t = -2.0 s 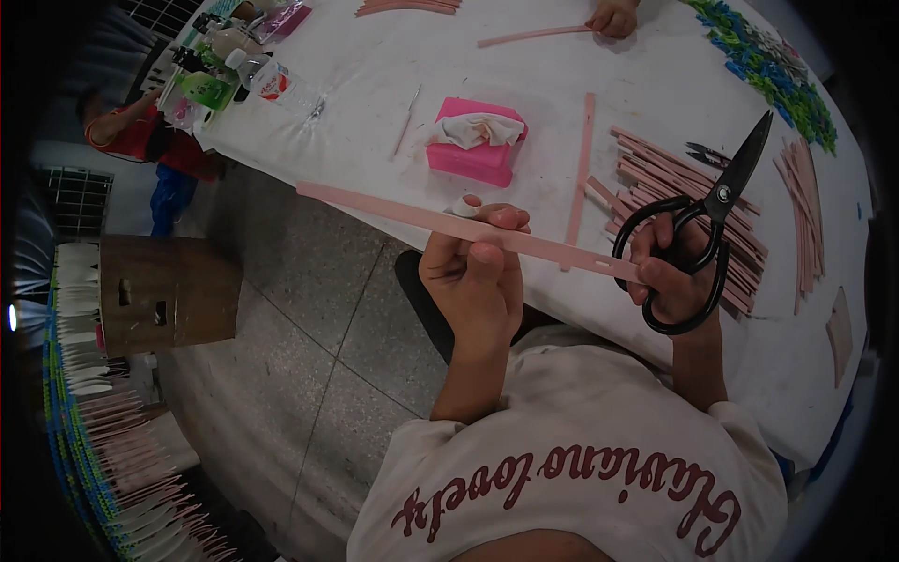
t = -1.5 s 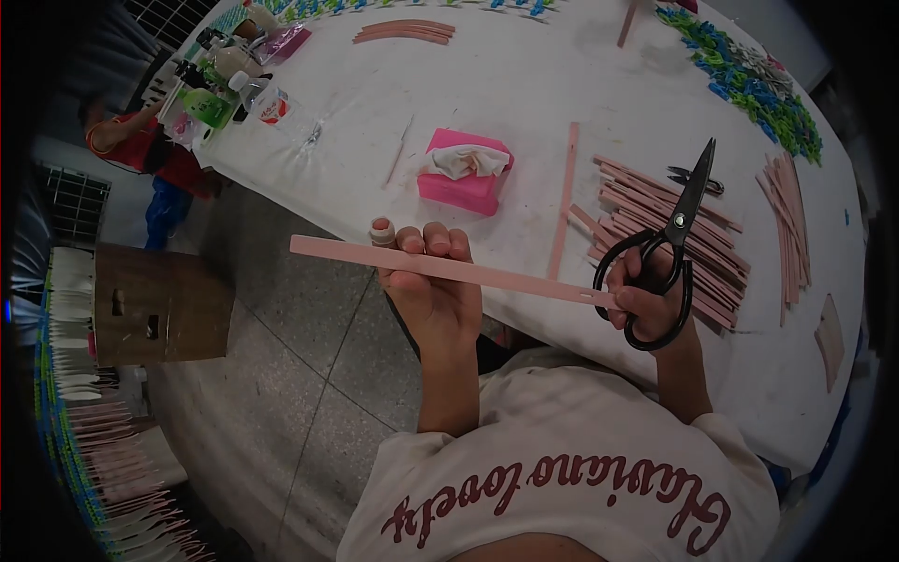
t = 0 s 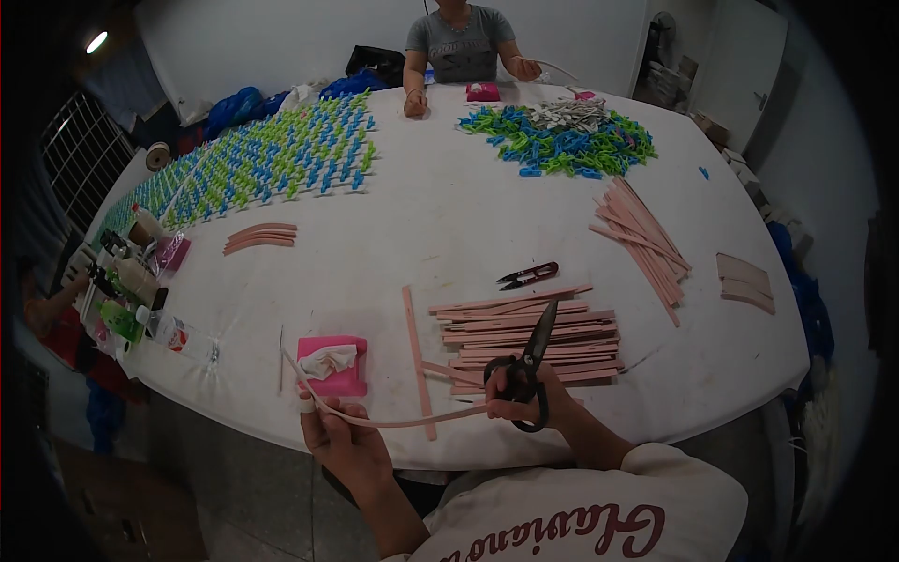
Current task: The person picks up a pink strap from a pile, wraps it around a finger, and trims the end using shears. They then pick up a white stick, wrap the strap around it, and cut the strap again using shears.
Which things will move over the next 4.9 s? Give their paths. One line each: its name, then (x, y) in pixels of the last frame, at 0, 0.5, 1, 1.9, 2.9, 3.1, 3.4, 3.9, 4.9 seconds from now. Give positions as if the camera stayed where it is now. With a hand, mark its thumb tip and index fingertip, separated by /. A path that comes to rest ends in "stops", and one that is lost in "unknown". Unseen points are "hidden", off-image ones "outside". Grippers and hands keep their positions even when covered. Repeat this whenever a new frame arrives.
long pink strap: (382, 424) (391, 412) (388, 426) (408, 429) (351, 355) (353, 360) (340, 352) (360, 338) (391, 337)
large black shears: (527, 367) (523, 374) (516, 368) (506, 357) (475, 389) (467, 397) (468, 398) (470, 396) (474, 373)
left hand: (325, 416)/(300, 388) (333, 405)/(316, 377) (359, 389)/(356, 367) (418, 379)/(430, 366) (408, 393)/(393, 393) (407, 395)/(396, 397) (408, 391)/(398, 393) (418, 393)/(406, 391) (399, 386)/(394, 366)
right hand: (491, 407)/(507, 392) (496, 414)/(506, 398) (488, 408)/(499, 390) (473, 376)/(488, 348) (428, 431)/(444, 409) (429, 431)/(447, 407) (428, 436)/(446, 413) (431, 442)/(451, 416) (437, 424)/(455, 405)

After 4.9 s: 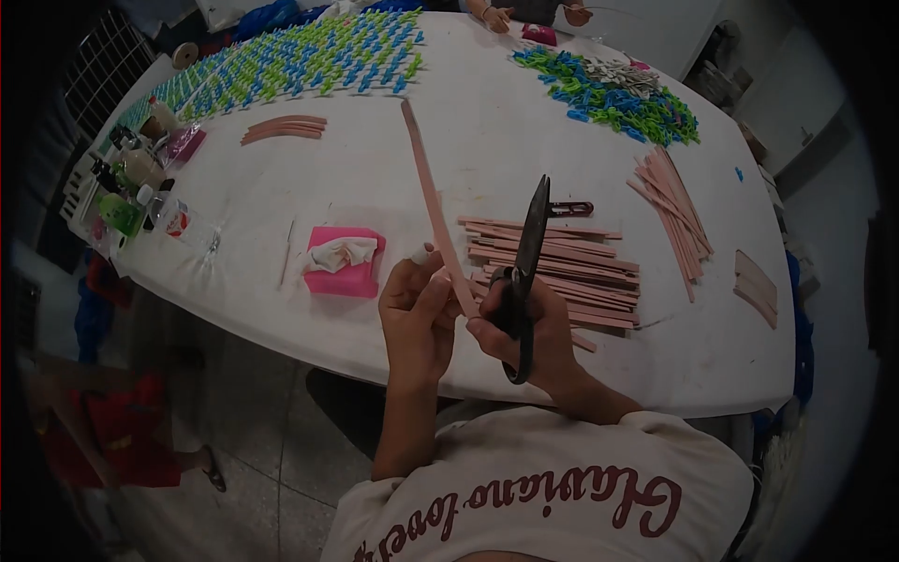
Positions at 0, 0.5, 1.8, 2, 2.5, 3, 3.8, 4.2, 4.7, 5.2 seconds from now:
long pink strap: (437, 222) (405, 225) (407, 270) (414, 275) (413, 293) (429, 278) (431, 271) (437, 303) (404, 252) (408, 252)
large black shears: (521, 278) (511, 288) (543, 330) (542, 338) (544, 345) (546, 342) (548, 336) (586, 296) (530, 292) (532, 307)
left hand: (434, 279)/(433, 255) (439, 289)/(423, 243) (436, 323)/(437, 279) (446, 332)/(443, 280) (445, 344)/(441, 301) (442, 336)/(439, 295) (449, 330)/(448, 318) (453, 330)/(456, 316) (460, 309)/(430, 292) (436, 300)/(413, 269)
right hand: (470, 329)/(492, 311) (469, 337)/(491, 317) (534, 355)/(554, 307) (535, 353)/(557, 309) (539, 354)/(557, 315) (543, 347)/(559, 314) (536, 349)/(554, 312) (535, 352)/(547, 313) (476, 335)/(499, 316) (477, 350)/(502, 322)

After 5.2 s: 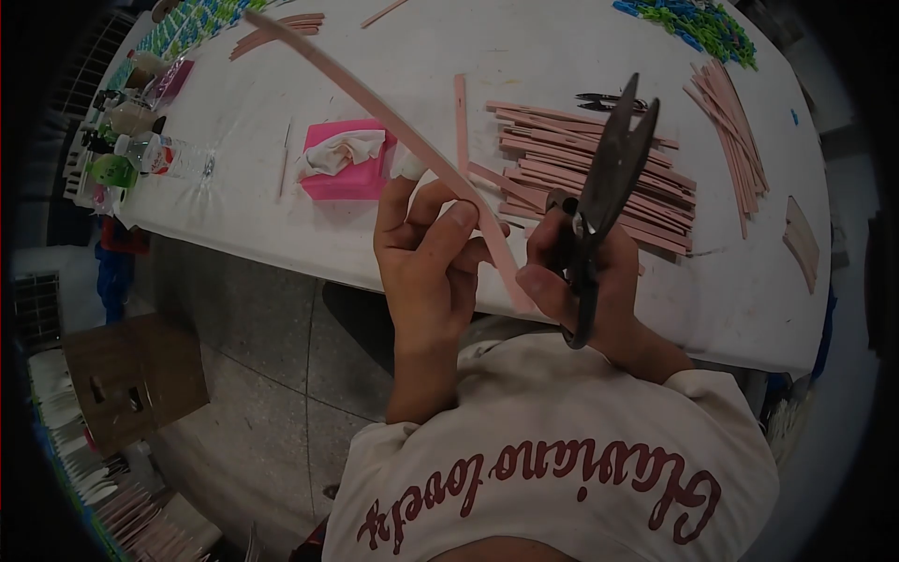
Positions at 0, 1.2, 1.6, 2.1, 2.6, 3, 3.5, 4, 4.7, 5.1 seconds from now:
long pink strap: (413, 142) (386, 237) (380, 343) (369, 350) (355, 303) (360, 322) (401, 349) (386, 341) (376, 340) (376, 347)
large black shears: (590, 225) (614, 282) (592, 299) (577, 302) (576, 293) (587, 284) (580, 291) (577, 292) (576, 293) (579, 285)
left hand: (455, 208)/(422, 165) (475, 298)/(453, 233) (447, 312)/(393, 290) (441, 336)/(402, 297) (431, 306)/(384, 273) (435, 293)/(388, 261) (460, 310)/(422, 287) (453, 291)/(429, 272) (450, 295)/(435, 258) (445, 299)/(439, 274)
right hand: (512, 279)/(547, 240) (602, 280)/(628, 244) (582, 311)/(606, 255) (570, 313)/(595, 257) (569, 310)/(594, 252) (574, 303)/(598, 245) (579, 305)/(600, 251) (574, 303)/(600, 253) (567, 306)/(595, 259) (567, 304)/(589, 254)

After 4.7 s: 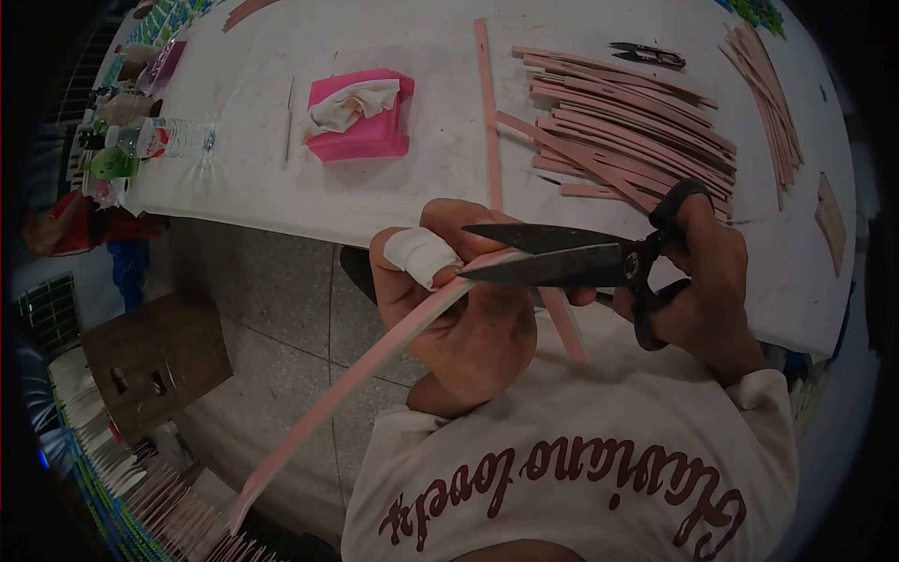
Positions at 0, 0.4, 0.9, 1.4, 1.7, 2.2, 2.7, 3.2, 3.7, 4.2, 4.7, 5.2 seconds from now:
long pink strap: (400, 334) (401, 344) (383, 284) (409, 165) (462, 110) (574, 70) (591, 82) (441, 206) (405, 280) (395, 257) (390, 254) (389, 246)
large black shears: (631, 263) (635, 254) (699, 211) (652, 105) (655, 107) (700, 98) (684, 105) (676, 145) (636, 224) (643, 234) stops
left hand: (498, 272)/(476, 223) (491, 278)/(481, 244) (508, 266)/(443, 222) (577, 203)/(555, 156) (575, 196)/(544, 146) (615, 240)/(573, 162) (604, 224)/(585, 174) (569, 221)/(557, 178) (525, 237)/(489, 191) (538, 250)/(498, 212) (529, 248)/(491, 210) (535, 251)/(506, 210)
right hand: (619, 276)/(656, 225) (619, 275)/(650, 219) (622, 255)/(657, 207) (611, 205)/(614, 190) (614, 201)/(613, 186) (643, 184)/(632, 161) (635, 199)/(631, 171) (617, 237)/(632, 189) (638, 245)/(659, 180) (646, 242)/(673, 190) (644, 243)/(672, 197) (643, 244)/(671, 204)

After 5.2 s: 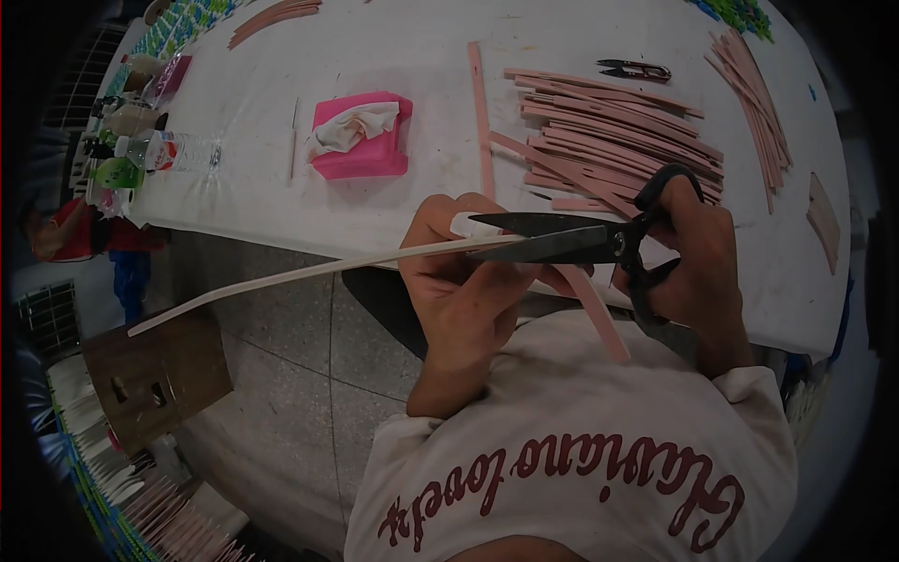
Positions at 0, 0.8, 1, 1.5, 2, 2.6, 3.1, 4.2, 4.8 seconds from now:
long pink strap: (393, 254) (398, 264) (399, 263) (399, 263) (406, 211) (410, 201) (395, 230) (391, 157) (409, 215)
large black shears: (618, 243) (646, 236) (643, 236) (638, 232) (642, 233) (637, 241) (644, 243) (648, 166) (665, 179)
left hand: (520, 257)/(494, 222) (491, 245)/(479, 211) (489, 249)/(470, 215) (508, 248)/(482, 223) (522, 273)/(496, 225) (516, 265)/(496, 237) (497, 247)/(477, 205) (470, 214)/(436, 156) (393, 273)/(390, 174)
right hand: (625, 250)/(648, 212) (650, 248)/(663, 198) (651, 248)/(661, 201) (649, 244)/(660, 197) (649, 247)/(660, 190) (646, 253)/(659, 193) (646, 253)/(663, 199) (570, 252)/(594, 211) (590, 262)/(603, 215)

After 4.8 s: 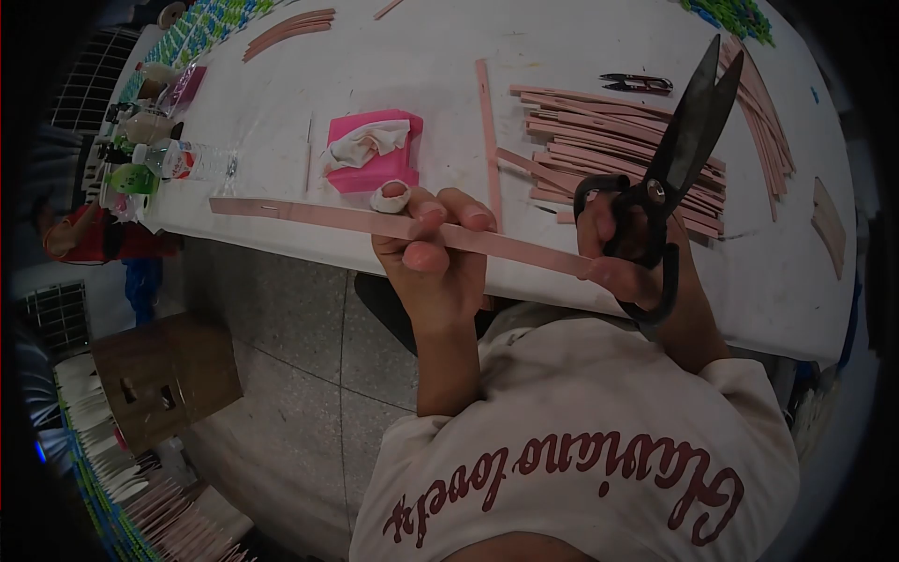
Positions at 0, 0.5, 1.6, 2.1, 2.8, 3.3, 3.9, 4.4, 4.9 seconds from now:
long pink strap: (419, 229) (430, 206) (436, 216) (481, 199) (444, 215) (426, 222) (436, 225) (428, 256) (444, 242)
large black shears: (657, 192) (659, 164) (643, 136) (641, 129) (686, 143) (676, 145) (658, 156) (651, 168) (657, 168)
left hand: (404, 281)/(402, 192) (534, 285)/(523, 186) (515, 256)/(486, 166) (559, 233)/(515, 156) (357, 245)/(352, 179) (393, 267)/(347, 172) (339, 251)/(286, 155) (302, 291)/(243, 192) (293, 277)/(256, 177)
right hand: (586, 272)/(599, 227) (588, 252)/(604, 215) (595, 227)/(601, 201) (591, 215)/(595, 189) (646, 220)/(651, 192) (634, 226)/(640, 198) (636, 238)/(641, 211) (632, 254)/(634, 224) (639, 249)/(639, 219)

